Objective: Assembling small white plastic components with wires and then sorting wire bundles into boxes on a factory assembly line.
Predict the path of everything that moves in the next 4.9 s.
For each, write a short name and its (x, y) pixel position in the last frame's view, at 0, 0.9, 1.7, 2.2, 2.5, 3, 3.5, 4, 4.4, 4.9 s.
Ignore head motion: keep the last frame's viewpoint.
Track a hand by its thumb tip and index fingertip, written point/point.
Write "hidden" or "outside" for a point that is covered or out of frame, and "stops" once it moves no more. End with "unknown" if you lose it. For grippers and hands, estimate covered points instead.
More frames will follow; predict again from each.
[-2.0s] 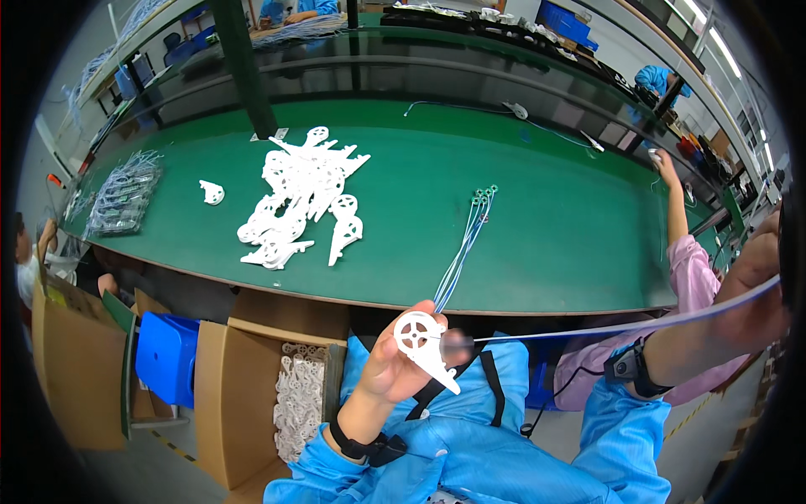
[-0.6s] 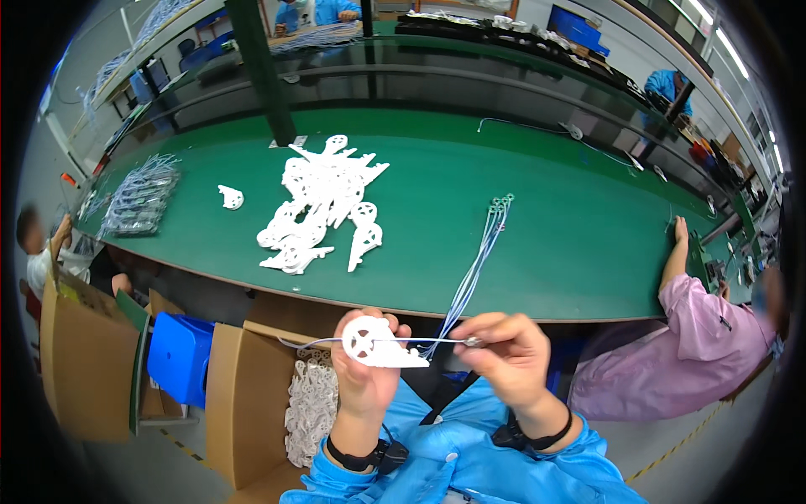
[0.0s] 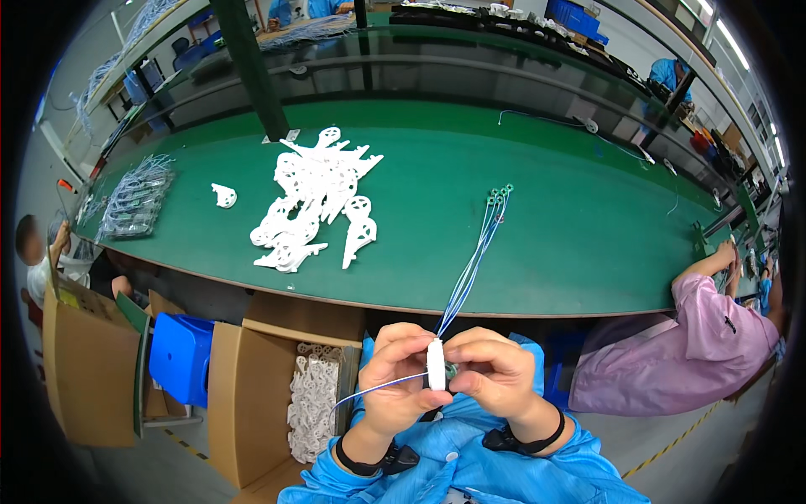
white plastic housing: (436, 364) (465, 361) (473, 364) (475, 365) (475, 365) (478, 362) (477, 361) (480, 363) (479, 362) (473, 360)
blue-white wire with round board: (382, 386) (401, 419) (414, 429) (417, 427) (417, 423) (418, 418) (421, 425) (422, 425) (423, 418) (414, 407)
left hand: (449, 405)/(425, 339) (482, 379)/(451, 334) (490, 378)/(457, 338) (494, 381)/(463, 342) (491, 381)/(464, 342) (492, 378)/(465, 343) stops
right hand: (450, 386)/(449, 356) (477, 363)/(467, 352) (483, 365)/(479, 359) (476, 366)/(484, 364) (475, 365)/(482, 362) (481, 368)/(489, 361) (480, 362)/(483, 352) (483, 370)/(489, 362) (494, 369)/(487, 361) (476, 369)/(486, 362)

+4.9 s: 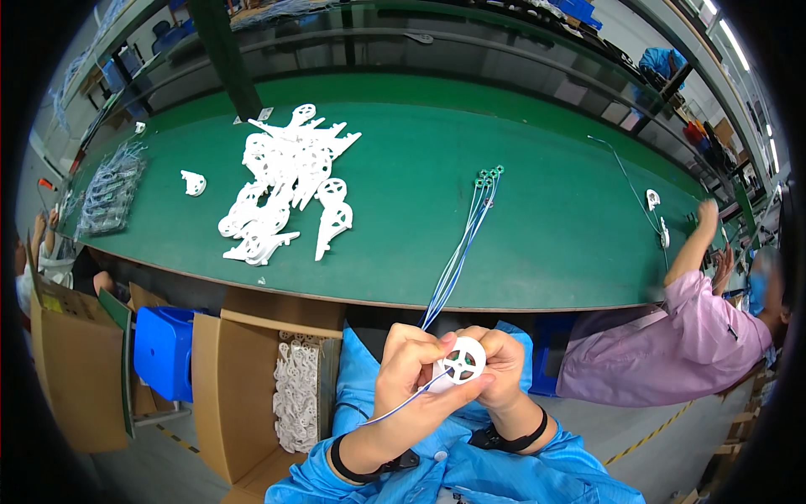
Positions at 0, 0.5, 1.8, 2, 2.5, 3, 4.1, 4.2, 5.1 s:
white plastic housing: (461, 362) (459, 356) (522, 58) (529, 107) (544, 109) stops
blue-white wire with round board: (398, 408) (401, 412) (458, 114) (462, 115) (475, 105) stops
white plastic housing: (334, 224) (334, 224) (334, 224) (334, 224) (334, 224) (342, 160) (356, 325) (358, 325) (426, 340)
blue-white wire with round board: hidden hidden hidden hidden hidden hidden (530, 158) (544, 150) (554, 318)
left hand: (486, 382)/(454, 345) (478, 373)/(445, 339) (354, 306)/(406, 322) (348, 297)/(361, 297) (338, 212)/(326, 192) (334, 187)/(325, 163) (355, 339)/(353, 284) (357, 340)/(355, 285) (411, 355)/(427, 295)
right hand: (464, 375)/(475, 366) (475, 370)/(468, 354) (528, 54)/(524, 53) (538, 103)/(537, 105) (514, 143)/(511, 134) (495, 197)/(493, 194) (654, 112)/(642, 107) (677, 124)/(666, 120) (704, 230)/(699, 222)

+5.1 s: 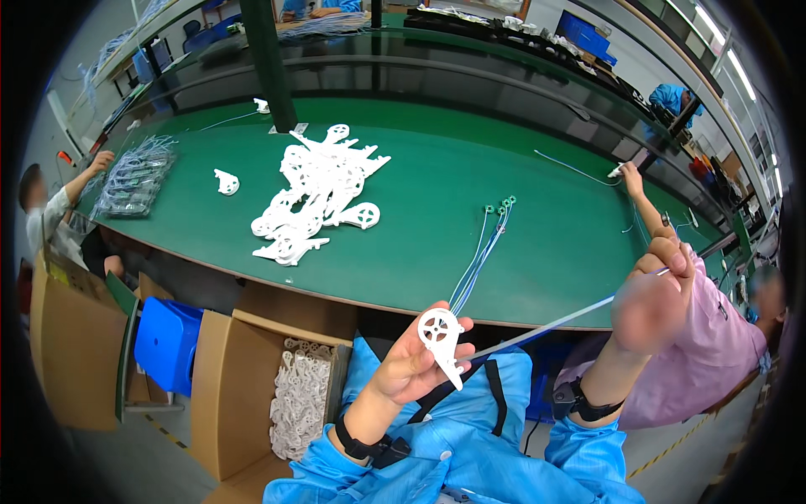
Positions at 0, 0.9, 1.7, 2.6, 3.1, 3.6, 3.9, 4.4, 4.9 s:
white plastic housing: (441, 340) (415, 322) (400, 328) (415, 351) (427, 348) (454, 357) (452, 360) (455, 360) (472, 366)
blue-white wire with round board: (554, 324) (539, 328) (513, 314) (385, 343) (394, 367) (397, 391) (395, 379) (396, 379) (409, 403)
left hand: (427, 354)/(443, 303) (399, 334)/(414, 290) (386, 346)/(408, 291) (417, 381)/(415, 318) (437, 386)/(415, 321) (466, 386)/(437, 330) (461, 388)/(437, 330) (465, 390)/(441, 332) (482, 390)/(459, 341)
right hand: (686, 247)/(678, 239) (662, 305)/(655, 303) (628, 312)/(623, 308) (435, 371)/(438, 345) (439, 367)/(448, 341) (465, 364)/(471, 344) (462, 368)/(464, 350) (464, 371)/(465, 355) (479, 376)/(477, 365)

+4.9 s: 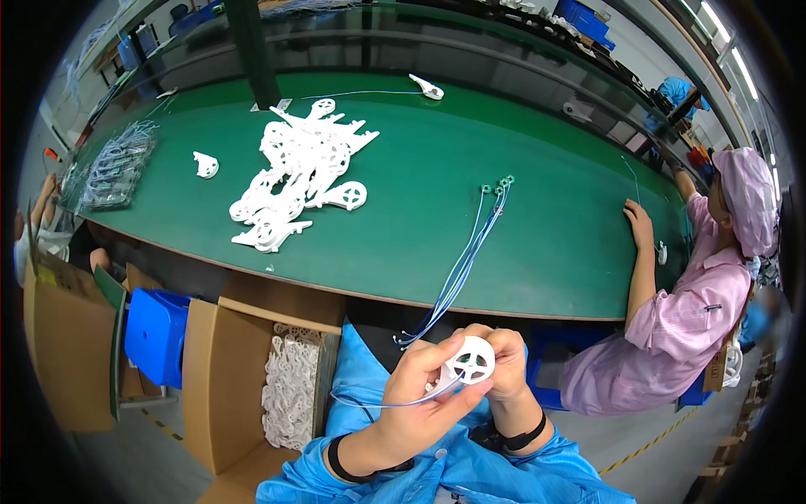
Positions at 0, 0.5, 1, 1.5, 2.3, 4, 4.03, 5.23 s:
white plastic housing: (469, 363) (469, 362) (466, 360) (466, 362) (466, 363) (427, 351) (427, 351) (410, 338)
blue-white wire with round board: (401, 404) (401, 406) (395, 402) (397, 399) (398, 390) (405, 320) (404, 319) hidden
left hand: (479, 390)/(455, 339) (474, 387)/(454, 337) (476, 382)/(452, 332) (477, 385)/(455, 336) (476, 388)/(457, 343) (399, 372)/(433, 321) (398, 371)/(433, 320) (378, 343)/(419, 311)
right hand: (476, 374)/(473, 362) (475, 369)/(478, 361) (483, 362)/(476, 350) (480, 364)/(475, 355) (466, 361)/(477, 361) (449, 374)/(451, 350) (449, 373)/(453, 351) (424, 363)/(431, 330)

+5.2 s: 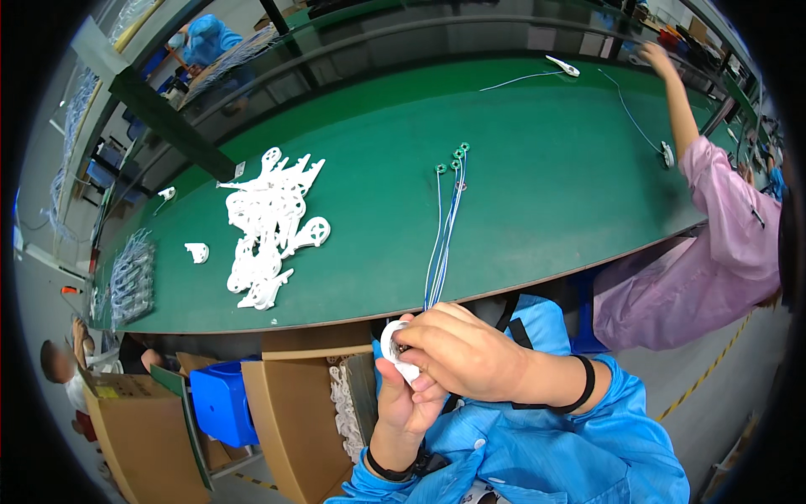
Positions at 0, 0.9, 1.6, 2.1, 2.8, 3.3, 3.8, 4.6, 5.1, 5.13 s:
white plastic housing: (395, 350) (403, 353) (367, 316) (402, 126) (502, 66) (520, 59) (520, 59) (520, 59) hidden hidden
blue-white wire with round board: hidden hidden (408, 310) (381, 259) (450, 112) (461, 90) (461, 90) (461, 90) hidden hidden
white plastic housing: (256, 296) (256, 296) (256, 296) (256, 296) (256, 296) (256, 296) (256, 296) (249, 292) (362, 332) (375, 327)
blue-white wire with round board: hidden hidden hidden hidden hidden hidden (443, 218) (477, 160) (521, 299) (522, 305)
left hand: (367, 364)/(404, 320) (362, 346)/(428, 323) (338, 331)/(396, 330) (404, 344)/(434, 369) (377, 317)/(402, 330) (362, 327)/(375, 345) (313, 280)/(308, 277) (277, 293)/(255, 283) (317, 321)/(361, 286) (329, 316)/(374, 283)
right hand: (414, 372)/(404, 341) (428, 334)/(412, 313) (361, 276)/(349, 272) (381, 119)/(361, 124) (517, 63)/(515, 66) (471, 138)/(490, 153) (433, 144)/(441, 151) (586, 109)/(574, 120) (682, 191)/(666, 205) (685, 194)/(671, 208)

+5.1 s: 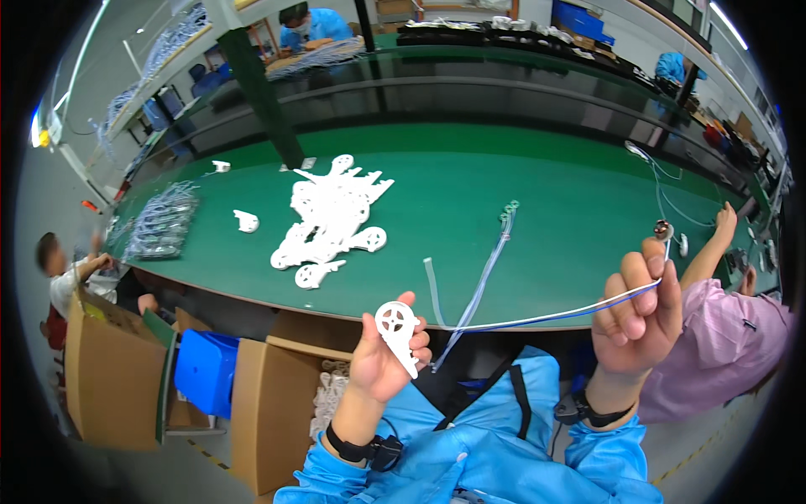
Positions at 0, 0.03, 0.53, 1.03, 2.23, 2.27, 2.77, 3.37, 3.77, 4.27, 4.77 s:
white plastic housing: (398, 331) (410, 330) (427, 317) (413, 297) (434, 347) (431, 356) (445, 411) (425, 374) (428, 365) (442, 363) (473, 371)
blue-white wire with round board: (548, 318) (548, 322) (551, 346) (538, 341) (459, 349) (412, 354) (400, 437) (398, 379) (396, 366) (401, 368) (420, 418)
left hand: (360, 311)/(407, 294) (373, 311)/(419, 294) (393, 301)/(439, 284) (376, 285)/(421, 265) (412, 366)/(437, 312) (415, 383)/(432, 322) (457, 448)/(440, 387) (410, 398)/(425, 346) (412, 388)/(428, 342) (441, 395)/(438, 343) (490, 399)/(462, 348)
right hand: (673, 260)/(658, 265) (675, 262)/(661, 267) (677, 303)/(669, 301) (668, 299)/(661, 298) (508, 356)/(512, 346) (489, 366)/(491, 356) (450, 397)/(459, 361) (451, 390)/(451, 368) (444, 378)/(442, 354) (453, 377)/(452, 360) (482, 385)/(475, 366)

